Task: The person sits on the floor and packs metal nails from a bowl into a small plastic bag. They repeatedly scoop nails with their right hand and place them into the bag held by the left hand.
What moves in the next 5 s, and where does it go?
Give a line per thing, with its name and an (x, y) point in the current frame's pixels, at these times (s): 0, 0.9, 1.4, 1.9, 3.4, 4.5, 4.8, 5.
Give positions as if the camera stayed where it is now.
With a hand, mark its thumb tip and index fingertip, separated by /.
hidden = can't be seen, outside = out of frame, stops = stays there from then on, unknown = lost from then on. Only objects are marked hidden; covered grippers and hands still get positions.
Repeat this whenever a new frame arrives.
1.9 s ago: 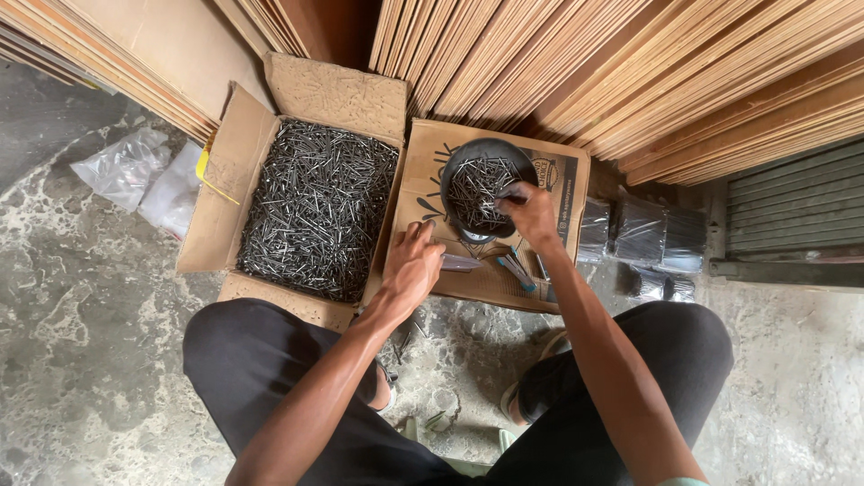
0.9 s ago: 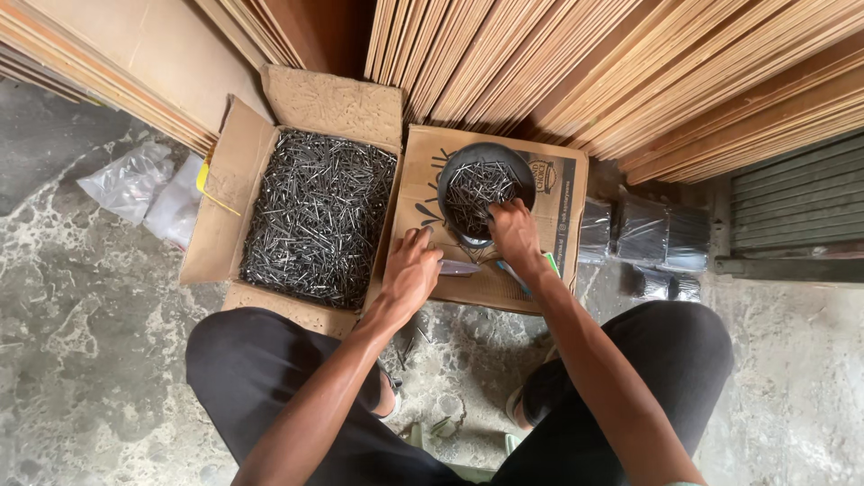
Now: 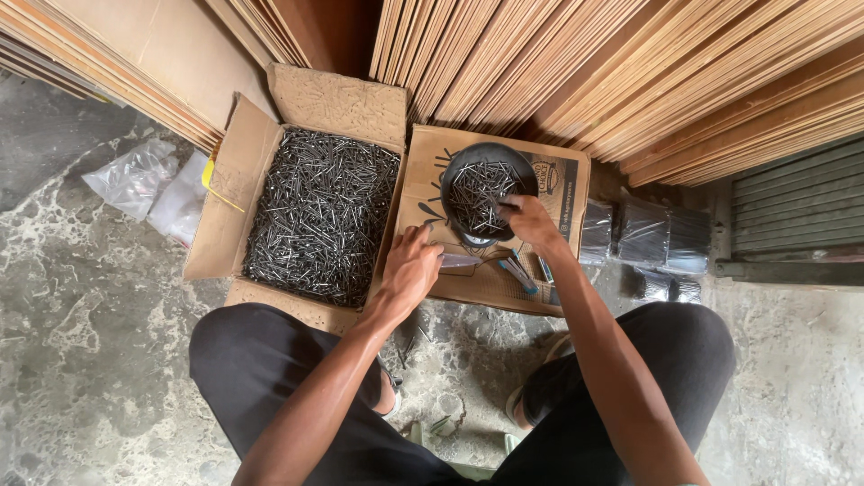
bunch of metal nails: (501, 204) (505, 203) (472, 240) hidden hidden hidden hidden hidden
bunch of metal nails: hidden hidden hidden hidden hidden (505, 198) (509, 191) (487, 238)
left hand: (437, 260)/(437, 256) (436, 259)/(437, 256) (442, 262)/(444, 263) (456, 269)/(459, 272) (443, 278)/(444, 268) stops
right hand: (495, 210)/(494, 205) (498, 202)/(497, 197) (467, 245)/(462, 236) (468, 276)/(466, 274) (483, 212)/(481, 205) (497, 201)/(498, 196) (501, 185)/(499, 184) (485, 234)/(482, 230)

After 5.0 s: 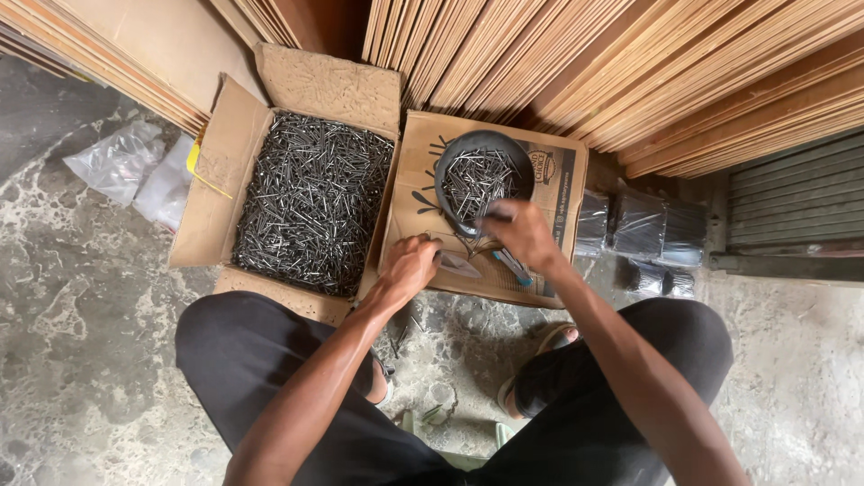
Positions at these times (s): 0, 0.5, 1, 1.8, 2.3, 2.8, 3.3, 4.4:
bunch of metal nails: (481, 229) (450, 264) hidden hidden hidden hidden hidden hidden
right hand: (478, 225)/(476, 221) (457, 271)/(454, 267) (467, 273)/(465, 268) (497, 221)/(485, 204) (493, 217)/(490, 209) (491, 221)/(490, 216) (489, 213)/(488, 210) (489, 224)/(489, 218)

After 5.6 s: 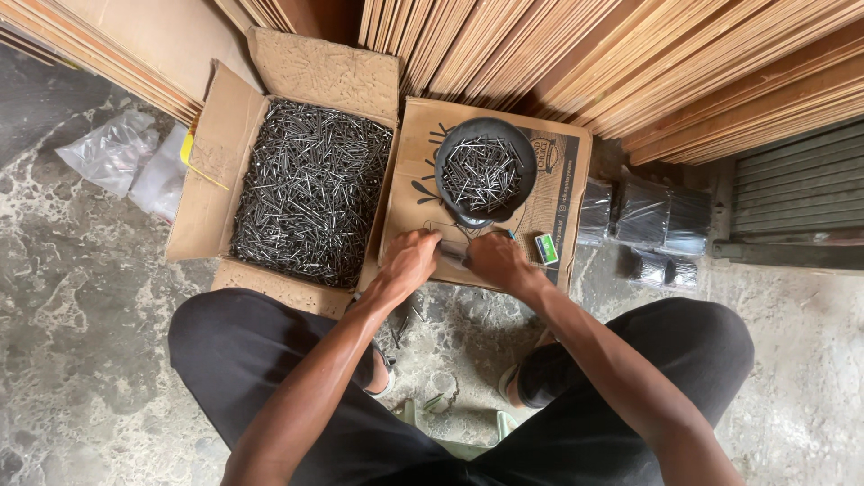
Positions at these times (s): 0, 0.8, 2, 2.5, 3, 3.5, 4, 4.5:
right hand: (471, 263)/(481, 271) (493, 212)/(495, 200) (476, 245)/(471, 246) (472, 235)/(474, 240) (469, 241)/(466, 246) (466, 260)/(468, 250) (484, 251)/(487, 258) (479, 247)/(479, 255)

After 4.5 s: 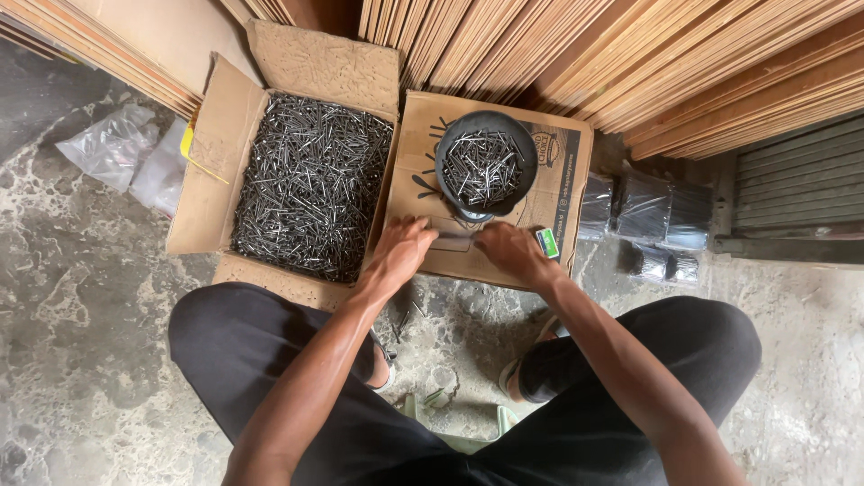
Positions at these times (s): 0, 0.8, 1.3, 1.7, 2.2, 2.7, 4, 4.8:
bunch of metal nails: hidden hidden hidden (499, 175) (450, 243) hidden hidden hidden
right hand: (479, 241)/(479, 250) (480, 198)/(490, 177) (478, 201)/(476, 193) (490, 176)/(492, 171) (465, 253)/(461, 250) (457, 258)/(457, 250) (470, 198)/(470, 194) (492, 202)/(488, 199)

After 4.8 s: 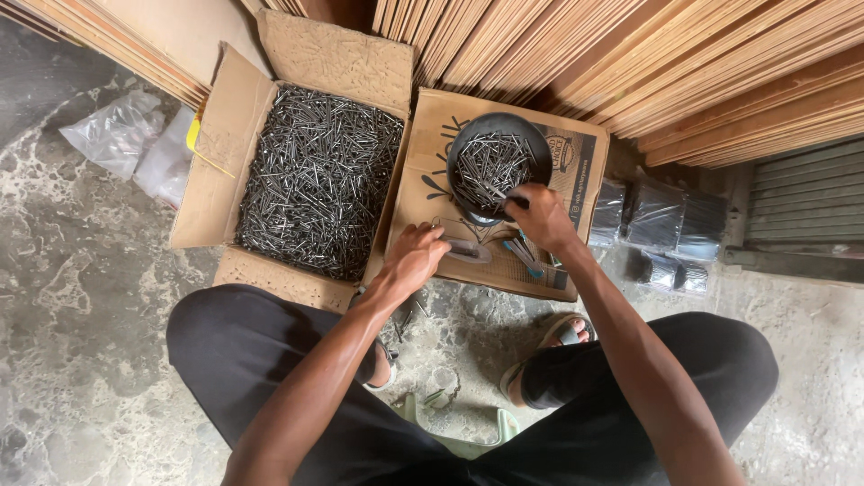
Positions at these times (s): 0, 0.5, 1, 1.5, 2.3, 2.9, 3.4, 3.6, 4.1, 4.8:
bunch of metal nails: (512, 201) (482, 251) hidden hidden hidden hidden hidden hidden hidden hidden
right hand: (505, 208)/(501, 204) (484, 262)/(492, 266) (471, 263)/(481, 261) (467, 257)/(468, 262) (481, 272)/(485, 269) (489, 255)/(488, 262) (494, 205)/(486, 181) (482, 206)/(470, 183) (495, 209)/(500, 182) (495, 205)/(496, 199)

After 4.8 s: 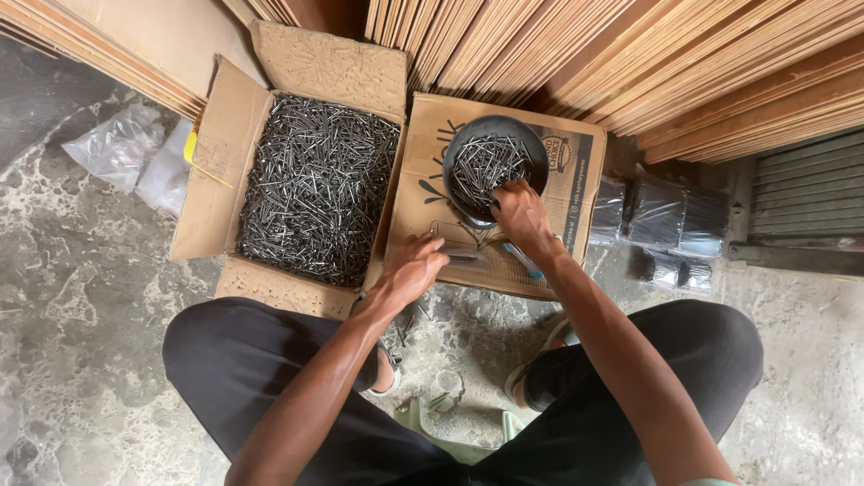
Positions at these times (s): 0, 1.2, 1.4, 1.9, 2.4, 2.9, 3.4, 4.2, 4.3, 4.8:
bunch of metal nails: hidden (517, 189) (499, 213) (467, 252) hidden hidden hidden hidden hidden hidden
left hand: (435, 255)/(446, 261) (438, 259)/(444, 266) (439, 262)/(440, 270) (433, 263)/(437, 264) (431, 259)/(436, 263) (430, 262)/(430, 267) (424, 252)/(435, 246) (435, 257)/(431, 267) stops
right hand: (492, 208)/(493, 201) (515, 197)/(515, 199) (491, 219)/(489, 220) (476, 264)/(481, 267) (473, 262)/(474, 265) (477, 259)/(478, 261) (483, 255)/(483, 259) (496, 221)/(494, 211) (496, 213)/(493, 195) (484, 208)/(483, 199)

